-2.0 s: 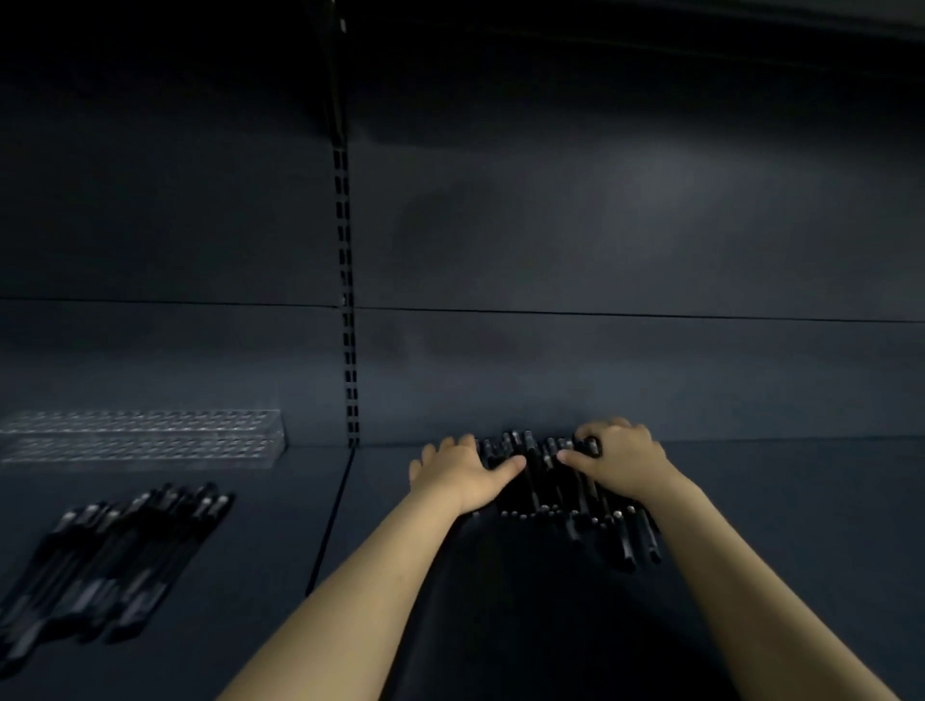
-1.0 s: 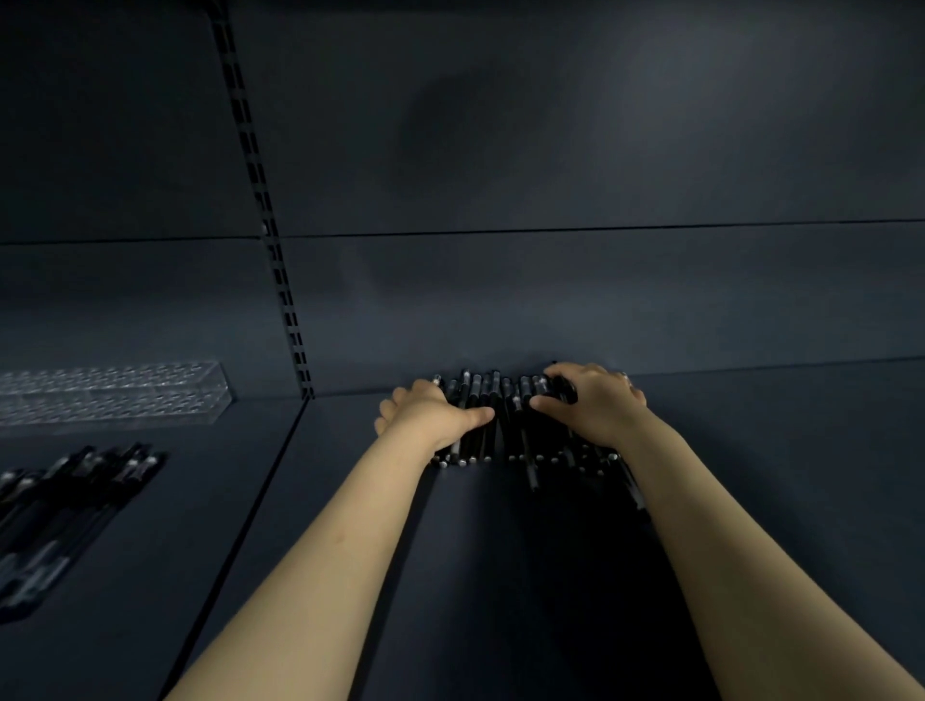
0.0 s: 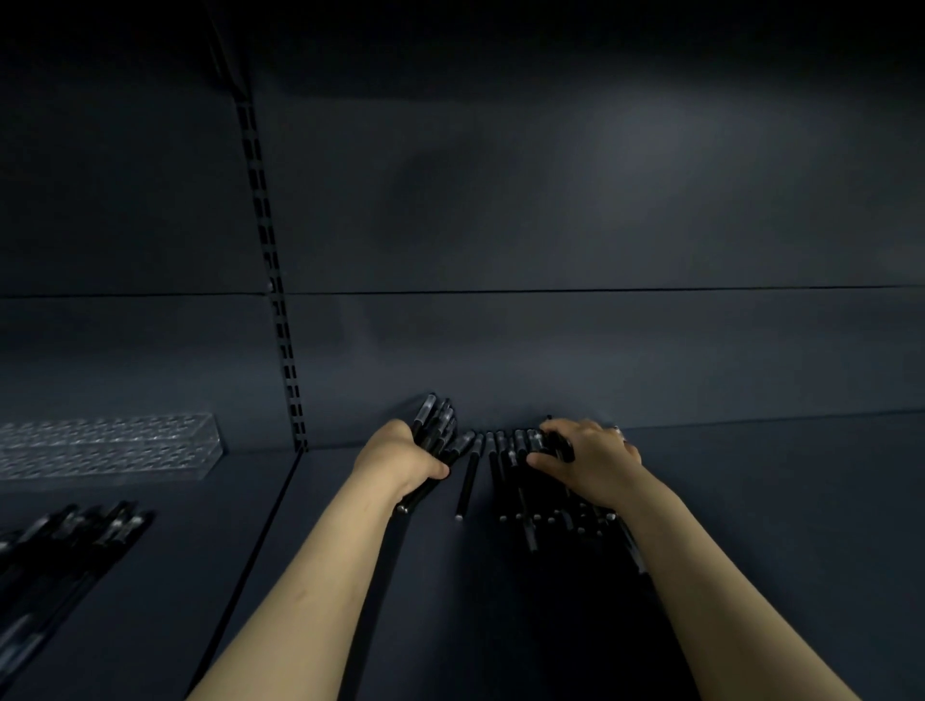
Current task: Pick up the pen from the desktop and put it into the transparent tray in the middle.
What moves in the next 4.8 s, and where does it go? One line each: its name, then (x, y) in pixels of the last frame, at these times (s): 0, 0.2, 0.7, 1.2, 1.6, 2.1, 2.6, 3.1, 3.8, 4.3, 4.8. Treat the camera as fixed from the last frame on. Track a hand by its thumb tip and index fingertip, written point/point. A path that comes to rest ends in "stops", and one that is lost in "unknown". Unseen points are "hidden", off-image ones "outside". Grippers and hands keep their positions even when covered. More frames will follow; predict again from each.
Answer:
bunch of black pens: (431, 441) (426, 446) (412, 454) (290, 470) outside outside outside outside outside outside outside
black pen: hidden hidden hidden (302, 467) outside outside outside outside hidden hidden hidden
left hand: (447, 470)/(419, 450) (442, 472)/(416, 444) (438, 464)/(423, 454) (281, 498)/(289, 491) outside outside outside outside outside outside outside
right hand: (529, 451)/(544, 418) (526, 448)/(542, 418) (515, 419)/(517, 406) (326, 440)/(323, 436) outside/(19, 426) outside outside outside outside outside outside

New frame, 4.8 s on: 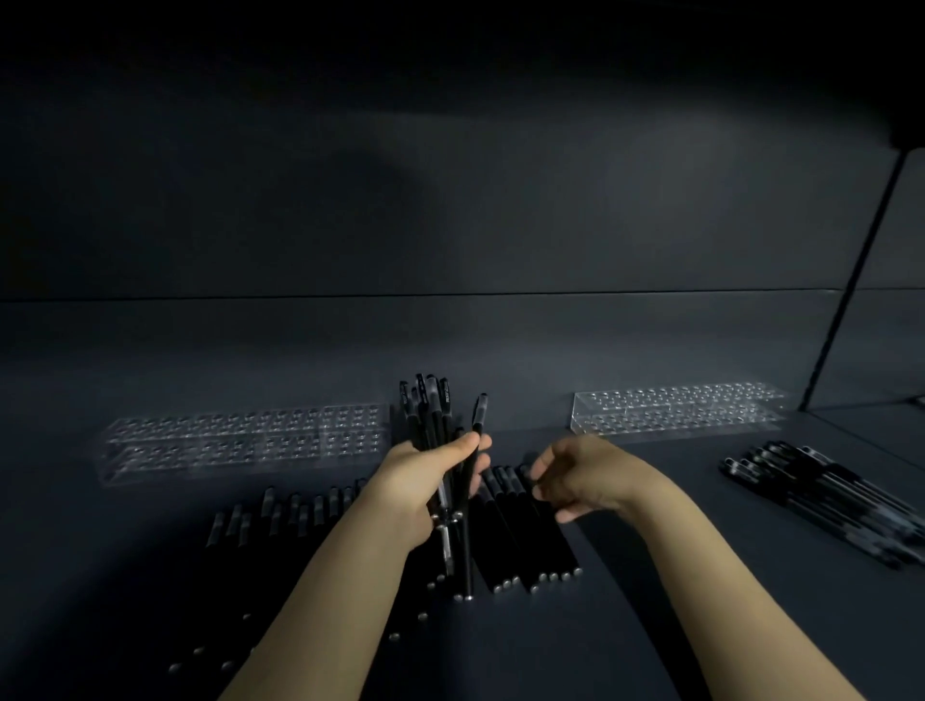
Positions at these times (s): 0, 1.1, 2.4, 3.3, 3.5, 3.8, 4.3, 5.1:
bunch of black pens: (442, 455) (459, 477) (454, 463) (458, 468) (455, 465) (457, 464) (488, 474) (472, 475)
black pen: hidden hidden hidden (550, 425) (591, 501) (579, 515) hidden hidden
black pen: hidden hidden hidden hidden hidden hidden (519, 434) (599, 515)
left hand: (478, 440)/(488, 444) (489, 456)/(495, 460) (486, 446)/(487, 457) (490, 453)/(503, 461) (485, 447)/(495, 451) (486, 445)/(497, 455) (517, 464)/(527, 473) (498, 465)/(507, 456)
right hand: (534, 492)/(531, 479) (542, 464)/(551, 473) (548, 457)/(553, 462) (570, 401)/(578, 398) (577, 453)/(582, 450) (554, 470)/(564, 476) (523, 412)/(513, 426) (568, 461)/(570, 461)

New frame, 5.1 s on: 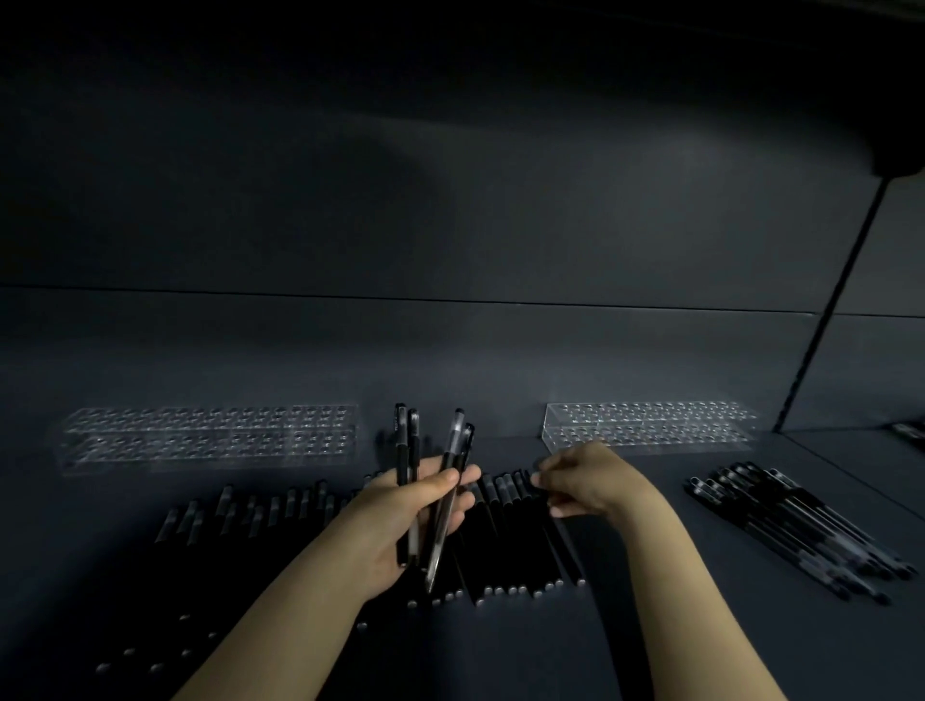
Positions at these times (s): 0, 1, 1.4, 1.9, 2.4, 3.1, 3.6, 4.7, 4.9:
bunch of black pens: (429, 484) (640, 470) (688, 471) (653, 451) (489, 434) (485, 447) (506, 445) hidden hidden
clear-barrel pen with black grip: hidden (756, 491) (799, 506) hidden hidden hidden hidden hidden hidden
black pen: hidden (669, 469) (720, 469) (687, 460) (574, 502) (545, 520) hidden hidden hidden
clear-barrel pen with black grip: hidden hidden hidden hidden hidden hidden hidden (547, 474) (612, 496)
left hand: (456, 476)/(466, 466) (682, 458)/(686, 463) (725, 464)/(721, 464) (688, 446)/(695, 452) (515, 418)/(525, 445) (481, 433)/(500, 442) (521, 449)/(527, 445) (556, 461)/(542, 467) (635, 489)/(609, 489)
right hand: (532, 473)/(535, 473) (729, 430)/(720, 425) (752, 461)/(749, 458) (700, 404)/(694, 406) (559, 451)/(572, 458) (523, 453)/(519, 469) (538, 411)/(527, 430) (563, 424)/(550, 425) (608, 451)/(605, 439)

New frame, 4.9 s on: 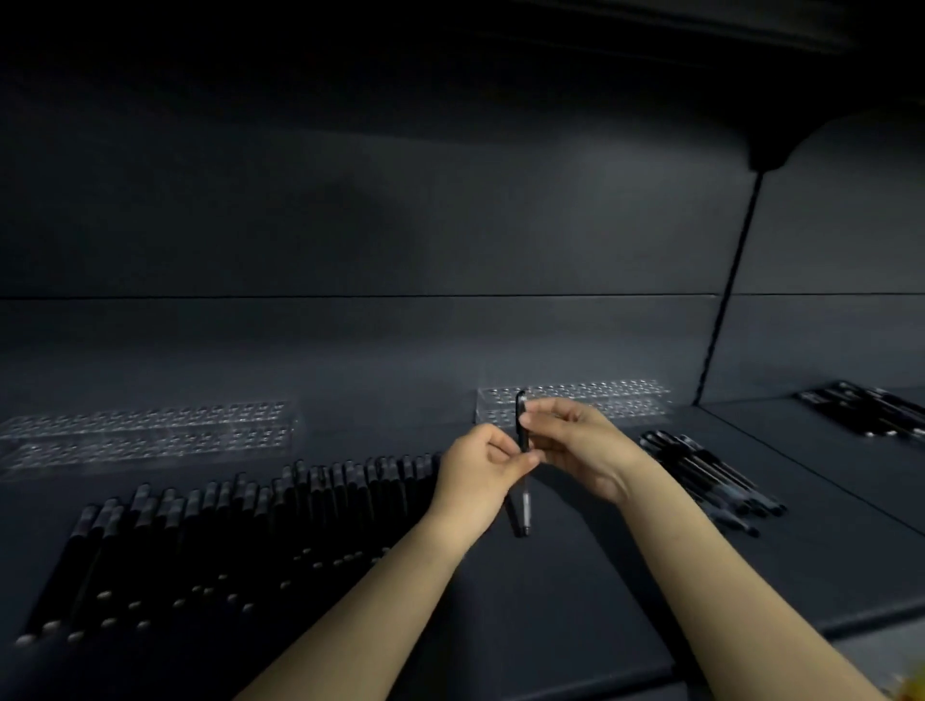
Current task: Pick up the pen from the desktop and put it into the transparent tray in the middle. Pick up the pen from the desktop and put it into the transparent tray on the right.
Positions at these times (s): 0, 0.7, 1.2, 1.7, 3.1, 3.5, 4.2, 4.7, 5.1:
bunch of black pens: hidden hidden hidden (887, 408) (864, 403) (873, 395) (920, 384) (792, 446) (707, 467)
clear-barrel pen with black grip: (523, 463) (703, 473) hidden hidden hidden hidden hidden hidden hidden
clear-barrel pen with black grip: hidden hidden hidden hidden hidden hidden (887, 396) (741, 425) (697, 466)
left hand: (538, 452)/(519, 455) (609, 468)/(573, 439) (646, 437)/(603, 409) (843, 414)/(781, 400) (865, 414)/(814, 417) (852, 419)/(833, 419) (904, 392)/(895, 395) (744, 445)/(731, 445) (692, 457)/(672, 457)
right hand: (518, 422)/(516, 412) (671, 440)/(675, 442) (760, 432)/(752, 417) outside (898, 400)/(885, 386) (899, 399)/(884, 386) (903, 369)/(883, 367) (756, 386)/(738, 363) (683, 421)/(678, 403)

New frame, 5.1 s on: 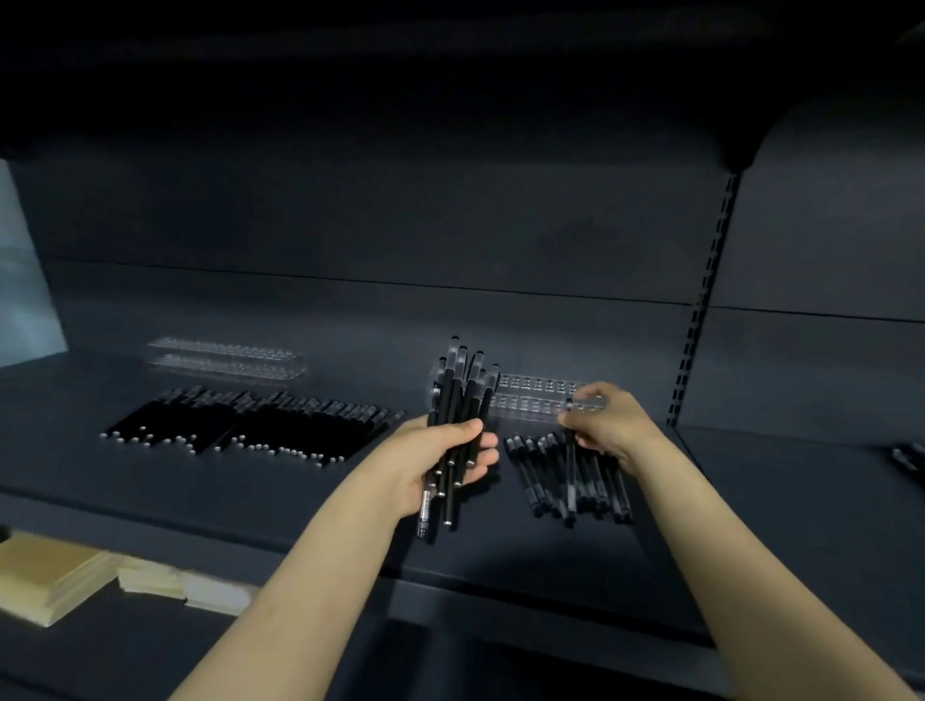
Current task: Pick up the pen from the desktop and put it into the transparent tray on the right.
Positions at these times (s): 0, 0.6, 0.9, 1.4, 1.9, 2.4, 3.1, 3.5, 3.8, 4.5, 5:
bunch of black pens: (457, 426) (462, 402) (394, 388) (262, 352) (261, 358) (252, 358) (255, 361) (247, 359) (252, 360) stops
black pen: hidden (493, 398) (453, 379) (345, 405) hidden hidden hidden hidden hidden hidden hidden
black pen: hidden hidden hidden hidden (302, 369) (344, 408) hidden hidden hidden hidden hidden
black pen: hidden hidden hidden hidden hidden hidden (322, 362) (328, 414) hidden hidden hidden
left hand: (485, 427)/(487, 429) (485, 407)/(489, 407) (424, 391)/(427, 390) (295, 350)/(306, 355) (296, 360)/(303, 363) (285, 363)/(291, 369) (287, 364)/(299, 372) (280, 357)/(290, 363) (284, 360)/(293, 367) stops
right hand: (561, 415)/(573, 401) (516, 372)/(511, 382) (458, 355)/(466, 354) (343, 380)/(349, 363) (314, 340)/(310, 354) (336, 376)/(349, 383) (327, 340)/(343, 332) (320, 396)/(337, 380) (309, 348)/(309, 354) (328, 372)/(328, 380) (333, 335)/(331, 341)

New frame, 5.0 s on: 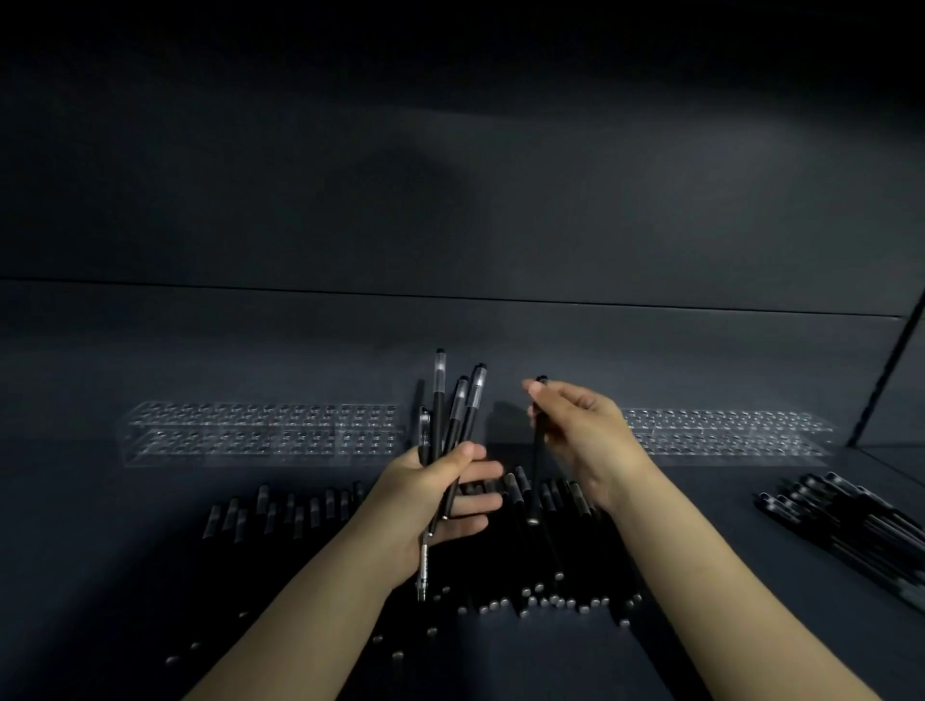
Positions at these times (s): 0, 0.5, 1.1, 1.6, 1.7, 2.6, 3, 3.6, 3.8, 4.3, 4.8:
bunch of black pens: (447, 445) (459, 458) (445, 459) (432, 460) (427, 457) (406, 490) hidden hidden hidden hidden hidden
black pen: hidden (488, 447) (539, 496) hidden hidden hidden hidden hidden hidden hidden hidden
black pen: hidden hidden hidden hidden hidden (450, 432) (494, 477) hidden hidden hidden hidden
clear-barrel pen with black grip: hidden hidden hidden hidden hidden hidden (375, 482) (440, 424) (577, 426) outside outside
left hand: (473, 441)/(486, 448) (492, 459)/(505, 475) (472, 445)/(488, 462) (467, 441)/(483, 461) (468, 440)/(486, 463) (445, 430)/(447, 466) (390, 393)/(407, 434) (417, 368)/(437, 368) (563, 378)/(573, 380) (846, 567)/(749, 500) (844, 572)/(752, 506)
right hand: (523, 389)/(522, 399) (502, 403)/(493, 420) (516, 441)/(517, 422) (485, 414)/(479, 432) (465, 411)/(464, 426) (465, 395)/(459, 400) (479, 428)/(478, 409) (466, 448)/(460, 457) (595, 461)/(587, 464) outside (918, 524)/(909, 517)

